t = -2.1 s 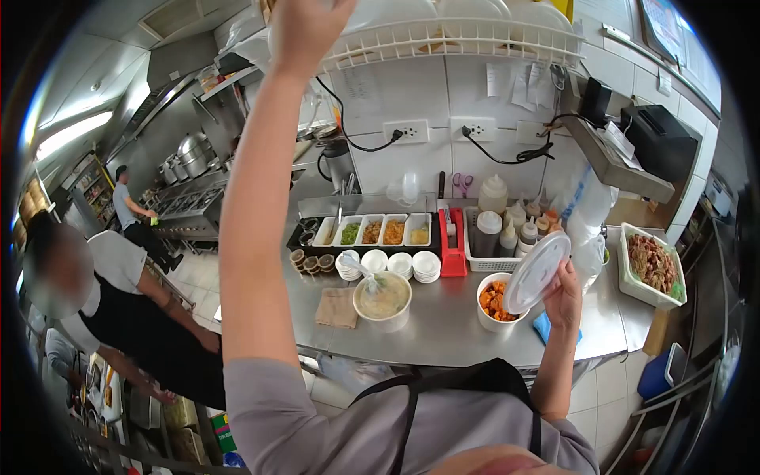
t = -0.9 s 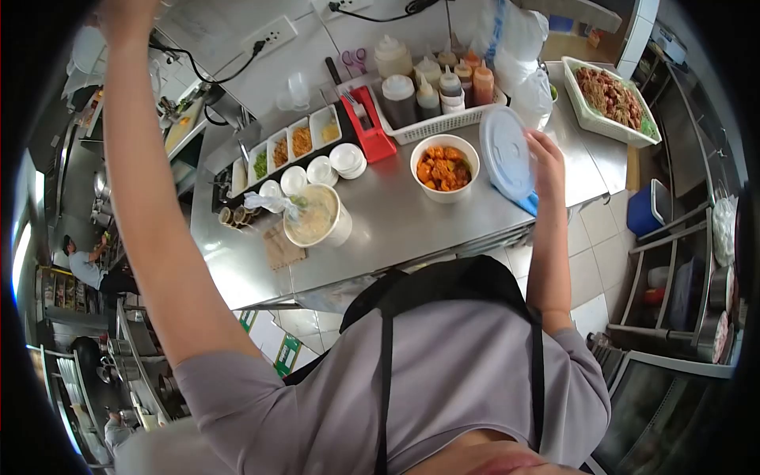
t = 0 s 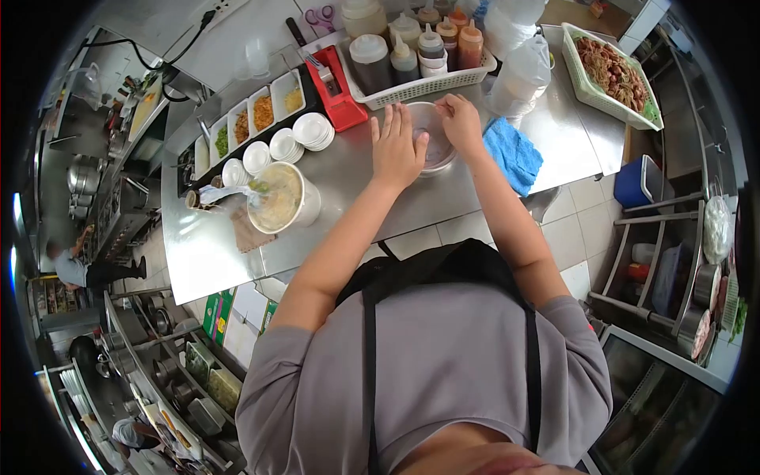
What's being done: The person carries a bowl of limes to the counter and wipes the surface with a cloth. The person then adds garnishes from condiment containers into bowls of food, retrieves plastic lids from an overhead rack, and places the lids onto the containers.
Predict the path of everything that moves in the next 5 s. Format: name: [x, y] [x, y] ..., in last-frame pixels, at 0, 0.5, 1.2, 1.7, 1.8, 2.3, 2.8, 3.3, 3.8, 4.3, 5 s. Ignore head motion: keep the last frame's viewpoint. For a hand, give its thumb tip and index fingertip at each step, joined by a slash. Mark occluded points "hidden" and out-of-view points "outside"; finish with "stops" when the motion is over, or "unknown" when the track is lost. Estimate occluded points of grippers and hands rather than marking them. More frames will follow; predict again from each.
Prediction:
clear plastic lid: [425, 137] [420, 134] [421, 134] [416, 144] [404, 138] [419, 142] [425, 150] [419, 152] [420, 152] [418, 148] [418, 145]
left hand: [425, 137]/[402, 108] [457, 163]/[447, 127] [453, 155]/[430, 121] [369, 115]/[388, 117] [363, 115]/[387, 118] [361, 107]/[377, 104] [415, 155]/[405, 120] [447, 191]/[453, 159] [461, 172]/[453, 150] [458, 174]/[438, 138] [210, 165]/[174, 136]
right hand: [440, 108]/[439, 105] [440, 108]/[431, 103] [452, 122]/[458, 118] [420, 108]/[407, 103] [422, 98]/[405, 91] [427, 109]/[421, 104] [420, 117]/[412, 112] [414, 117]/[408, 113] [418, 116]/[411, 113] [435, 131]/[435, 109] outside

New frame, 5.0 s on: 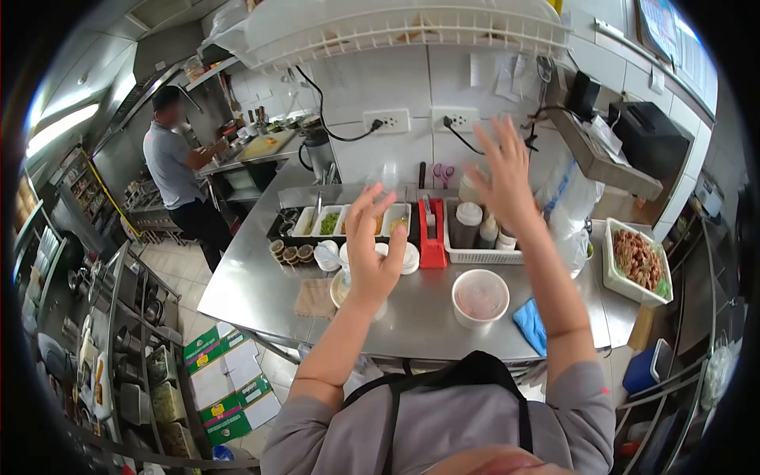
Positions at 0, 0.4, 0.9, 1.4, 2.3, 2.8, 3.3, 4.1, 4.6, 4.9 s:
stack of clear plastic lids: hidden hidden hidden hidden [431, 304] [440, 300] [413, 306] stops
clear plastic lid: hidden hidden hidden hidden hidden hidden [483, 292] [453, 330] [446, 339] [436, 343]
left hand: [400, 229]/[395, 201] [364, 270]/[368, 255] [309, 288]/[315, 281] [320, 296]/[327, 291] [429, 312]/[420, 289] [431, 324]/[426, 300] [422, 334]/[427, 325] [426, 315]/[429, 313] [430, 321]/[433, 324] [428, 322]/[432, 324]
right hand: [470, 169]/[478, 130] outside outside outside [435, 327]/[439, 312] [442, 316]/[453, 294] [501, 297]/[502, 281] [472, 305]/[464, 295] [451, 311]/[444, 299] [436, 326]/[433, 317]

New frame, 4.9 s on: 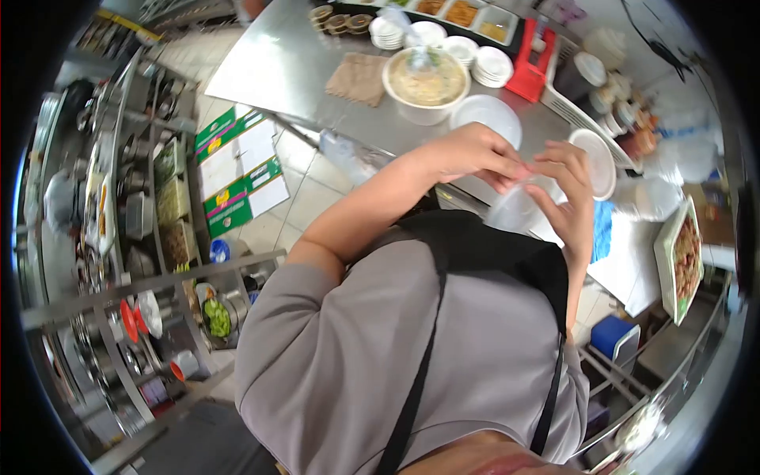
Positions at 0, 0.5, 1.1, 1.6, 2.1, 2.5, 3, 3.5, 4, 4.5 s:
clear plastic lid: [522, 205] [532, 188] [540, 204] [586, 208] [584, 191] [571, 171] [592, 192] [601, 182] [512, 133] [525, 136]
clear plastic lid: hidden hidden hidden hidden [528, 130] [557, 112] [593, 190] [602, 180] [513, 132] [526, 135]
left hand: [525, 171]/[524, 174] [529, 170]/[521, 176] [518, 174]/[516, 177] [485, 165]/[485, 159] [506, 115]/[502, 116] [533, 155]/[529, 148] [514, 173]/[516, 160] [498, 125]/[494, 121] [494, 122]/[491, 121] [493, 121]/[490, 119]
right hand: [532, 183]/[536, 170] [543, 205]/[548, 200] [563, 189]/[576, 167] [617, 207]/[619, 192] [615, 201]/[616, 189] [605, 178]/[607, 164] [610, 205]/[629, 197] [610, 200]/[635, 187] [531, 136]/[548, 121] [559, 130]/[548, 135]

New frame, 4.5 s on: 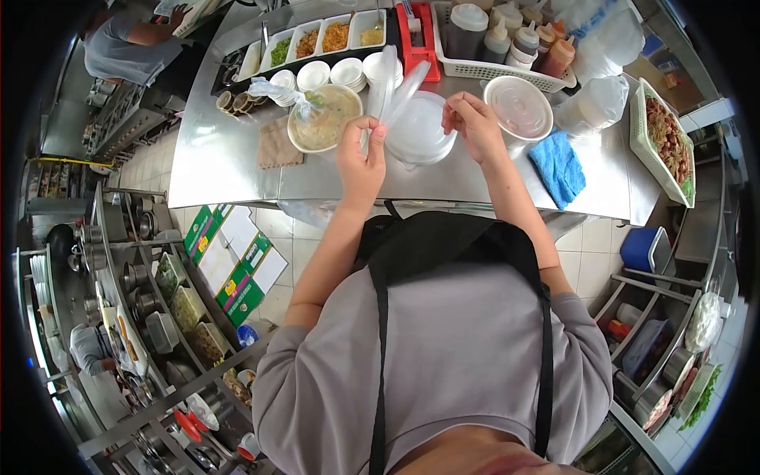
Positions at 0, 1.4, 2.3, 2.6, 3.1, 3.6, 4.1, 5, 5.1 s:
few clear plastic lids: [389, 90] hidden [444, 180] [445, 205] [443, 210] [447, 215] [441, 222] stops
right hand: [457, 98]/[449, 109] [441, 139]/[440, 123] [471, 172]/[477, 144] [454, 165]/[441, 140] [463, 169]/[443, 155] [461, 175]/[457, 154] [454, 182]/[447, 162] [444, 183]/[450, 172] [444, 182]/[450, 172]

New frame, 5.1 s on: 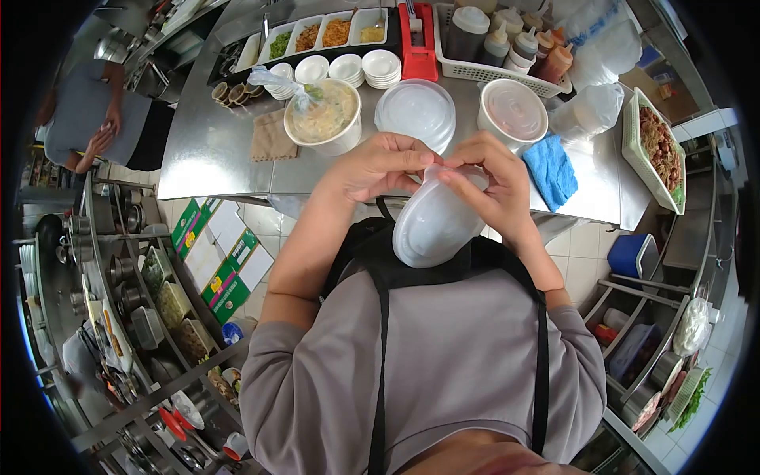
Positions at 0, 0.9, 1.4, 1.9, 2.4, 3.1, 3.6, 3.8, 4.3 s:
few clear plastic lids: [438, 217] [439, 222] [435, 228] [283, 182] [379, 192] [423, 195] [409, 169] [413, 179] [420, 197]
clear plastic lid: hidden hidden hidden [451, 107] [417, 112] [404, 124] [416, 110] stops
left hand: [424, 152]/[436, 161] [435, 171]/[436, 155] [425, 190]/[420, 204] [234, 176]/[241, 185] [326, 148]/[328, 158] [387, 162]/[384, 169] [374, 138]/[374, 146] [370, 121]/[377, 131] [384, 141]/[389, 151]
right hand: [446, 175]/[452, 165] [448, 185]/[452, 179] [443, 201]/[447, 194] [482, 53]/[478, 52] [427, 71]/[429, 57] [398, 115]/[409, 86] [409, 136]/[402, 115] [416, 138]/[404, 122] [426, 157]/[417, 146]

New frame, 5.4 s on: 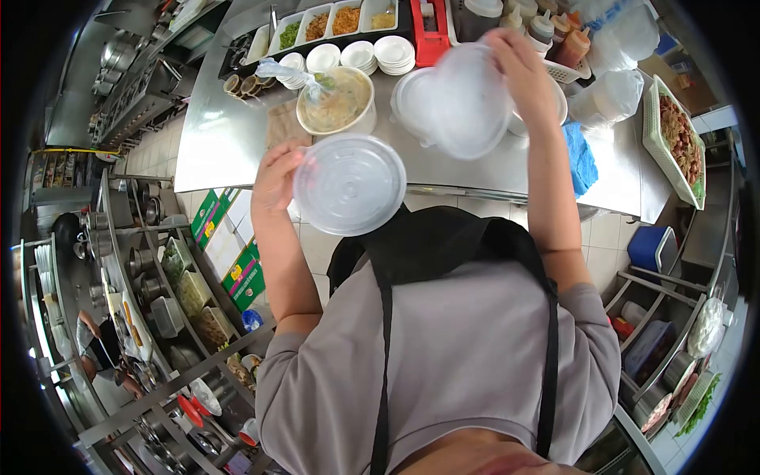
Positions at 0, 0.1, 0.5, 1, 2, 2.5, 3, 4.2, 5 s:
few clear plastic lids: [349, 184] [342, 185] [388, 184] [419, 186] [427, 202] [357, 132] [437, 108] [433, 110] [422, 106]
clear plastic lid: [468, 101] [441, 89] [427, 104] [427, 104] [427, 104] [427, 104] hidden hidden hidden
left hand: [298, 152]/[303, 156] [287, 156]/[294, 158] [345, 145]/[351, 147] [381, 129]/[389, 141] [398, 160]/[393, 168] [295, 132]/[303, 134] [384, 107]/[392, 111] [423, 133]/[388, 98] [374, 152]/[361, 136]
right hand: [493, 39]/[486, 41] [455, 38]/[455, 38] [415, 76]/[414, 65] [418, 147]/[408, 136] [418, 168]/[413, 154] [584, 103]/[567, 109] [457, 43]/[457, 46] [448, 116]/[460, 81] unknown

